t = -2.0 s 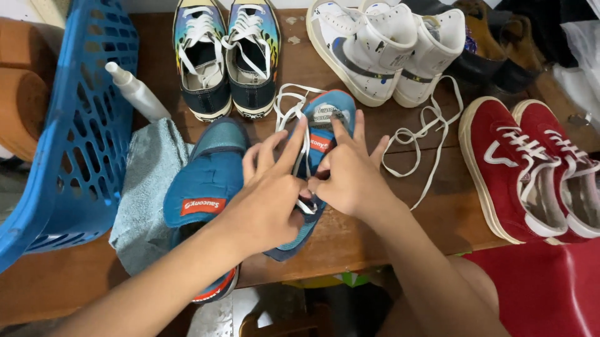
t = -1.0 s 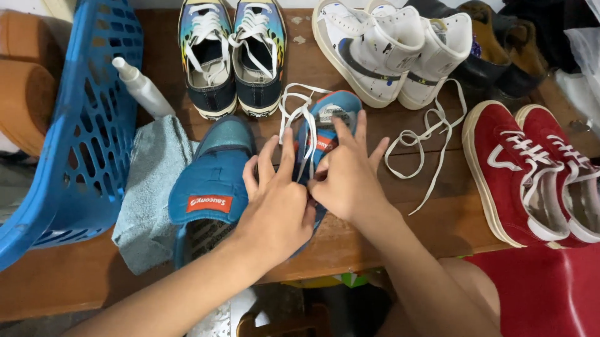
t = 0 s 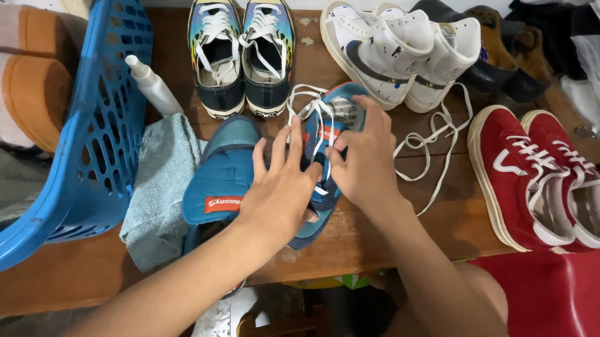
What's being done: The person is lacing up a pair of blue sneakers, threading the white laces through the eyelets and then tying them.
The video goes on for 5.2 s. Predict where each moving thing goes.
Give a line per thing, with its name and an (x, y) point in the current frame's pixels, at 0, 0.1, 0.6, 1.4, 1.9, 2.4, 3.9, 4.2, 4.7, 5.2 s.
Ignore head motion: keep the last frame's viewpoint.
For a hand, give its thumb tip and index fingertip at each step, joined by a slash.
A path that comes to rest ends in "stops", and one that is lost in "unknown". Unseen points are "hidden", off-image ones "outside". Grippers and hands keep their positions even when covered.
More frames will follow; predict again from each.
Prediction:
blue sneaker with orange trim: (323, 168) (323, 168) (329, 170) (354, 183) (327, 207) stops
white shoelace of blue sneaker: (323, 131) (325, 130) (342, 136) (350, 160) (343, 200) (343, 196) (343, 188) (343, 186) (340, 187) (338, 183)
left hand: (303, 215)/(305, 186) (303, 216)/(305, 187) (293, 222)/(317, 162) (306, 186)/(300, 193) (318, 166)/(320, 157) (317, 159)/(320, 160) (319, 147)/(315, 148) (319, 142)/(314, 146) (320, 148)/(325, 149) (314, 128)/(314, 132)
right hand: (331, 152)/(338, 158) (334, 144)/(341, 153) (333, 179)/(339, 166) (334, 196)/(351, 195) (363, 145)/(349, 141) (362, 157)/(354, 156) (362, 142)/(354, 147) (355, 153)/(346, 153) (354, 153)/(345, 153) (318, 149)/(320, 143)

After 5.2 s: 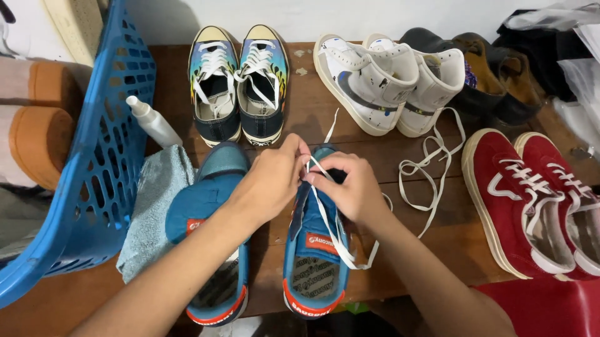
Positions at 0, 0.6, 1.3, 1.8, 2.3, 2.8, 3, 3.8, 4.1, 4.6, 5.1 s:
blue sneaker with orange trim: (316, 231) (315, 232) (319, 228) (324, 226) (315, 226) (314, 223) (313, 218) (310, 230) stops
white shoelace of blue sneaker: (327, 211) (329, 216) (329, 201) (331, 196) (322, 196) (319, 190) (323, 190) (275, 148) (287, 147) (323, 175) (332, 181)
left hand: (303, 158)/(303, 162) (308, 163)/(304, 168) (308, 160)/(305, 168) (320, 169)/(315, 151) (311, 158)/(317, 160) (314, 154)/(305, 145) (324, 176)/(325, 165) (166, 71)/(203, 72) (200, 113)/(244, 111) (275, 153)/(271, 138) (328, 189)/(327, 179)
right hand: (307, 178)/(309, 172) (315, 183)/(316, 171) (313, 178)/(311, 168) (307, 167)/(309, 158) (304, 162)/(304, 142) (305, 155)/(304, 146) (314, 139)/(312, 130) (296, 179)/(291, 177) (329, 163)/(338, 154) (331, 179)/(327, 172) (331, 162)/(340, 147)

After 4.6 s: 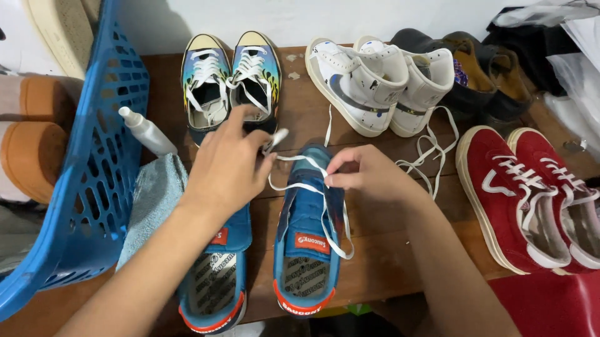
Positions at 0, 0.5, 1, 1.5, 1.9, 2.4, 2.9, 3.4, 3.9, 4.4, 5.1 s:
white shoelace of blue sneaker: (319, 178) (328, 184) (322, 185) (313, 173) (328, 182) (332, 180) (324, 182) (322, 188) (318, 185) (321, 176) (327, 217)
left hand: (271, 158)/(266, 144) (324, 192)/(323, 182) (305, 163)/(289, 171) (266, 120)/(275, 124) (307, 202)/(307, 178) (321, 195)/(321, 190) (318, 175)/(317, 171) (313, 194)/(308, 189) (309, 183)/(311, 177) (291, 155)/(311, 152) (304, 166)/(309, 169)
right hand: (327, 182)/(323, 175) (326, 165)/(335, 150) (328, 186)/(317, 180) (328, 190)/(323, 186) (336, 164)/(334, 167) (345, 153)/(341, 155) (343, 148)/(331, 145) (324, 179)/(331, 179) (322, 188)/(319, 178) (318, 161)/(317, 155) (311, 166)/(313, 175)

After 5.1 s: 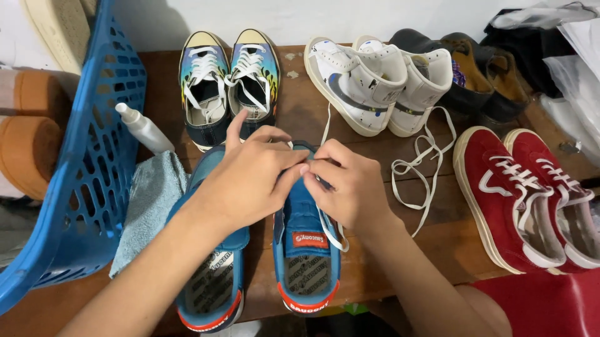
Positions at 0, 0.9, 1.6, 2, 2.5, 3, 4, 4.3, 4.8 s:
white shoelace of blue sneaker: (324, 215) (324, 171) (321, 173) (328, 156) (325, 177) (326, 163) (320, 172) (320, 164) (320, 166)
left hand: (301, 164)/(307, 166) (290, 134)/(282, 149) (292, 124)/(281, 156) (271, 126)/(269, 155) (290, 127)/(298, 142) (292, 133)/(290, 138) (293, 148)/(292, 154) (280, 160)/(288, 159) (281, 176)/(291, 164)
right hand: (308, 163)/(311, 173) (349, 141)/(344, 137) (320, 146)/(319, 137) (401, 109)/(394, 108) (319, 192)/(295, 142) (353, 130)/(342, 139) (317, 144)/(308, 136) (334, 132)/(323, 125) (328, 134)/(318, 128)

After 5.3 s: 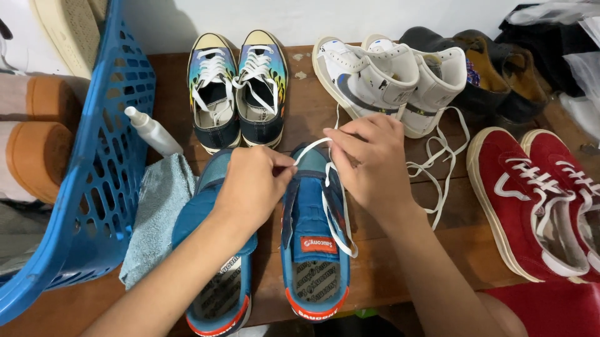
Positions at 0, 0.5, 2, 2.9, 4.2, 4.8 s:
white shoelace of blue sneaker: (329, 168) (326, 172) (311, 170) (307, 165) (309, 171) (305, 170)
left hand: (291, 170)/(297, 162) (286, 171)/(287, 167) (291, 176)/(292, 172) (282, 169)/(283, 165) (293, 179)/(293, 176) (288, 182)/(292, 174)
right hand: (332, 141)/(325, 134) (329, 163)/(327, 136) (298, 198)/(302, 193) (297, 199)/(299, 196) (307, 194)/(305, 190) (302, 193)/(303, 185)

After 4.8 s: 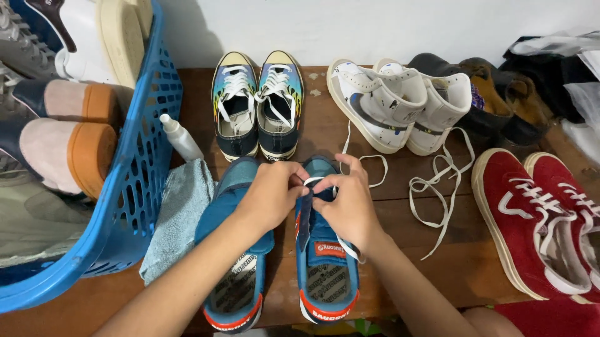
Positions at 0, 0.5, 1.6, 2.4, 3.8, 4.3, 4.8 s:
blue sneaker with orange trim: (326, 239) (327, 239) (324, 240) (324, 239) (325, 238) (331, 239) (372, 233)
white shoelace of blue sneaker: (319, 180) (322, 182) (335, 198) (324, 216) (335, 231) (340, 221) (367, 238)
left hand: (303, 189)/(306, 182) (321, 215)/(315, 182) (316, 194)/(312, 183) (301, 197)/(294, 198) (305, 193)/(302, 180) (306, 189)/(305, 176) (337, 294)/(367, 194)
right hand: (316, 201)/(316, 193) (321, 204)/(320, 201) (330, 222)/(331, 216) (330, 240)/(344, 252) (362, 299)/(390, 309) (356, 250)/(361, 257) (400, 190)/(376, 193)

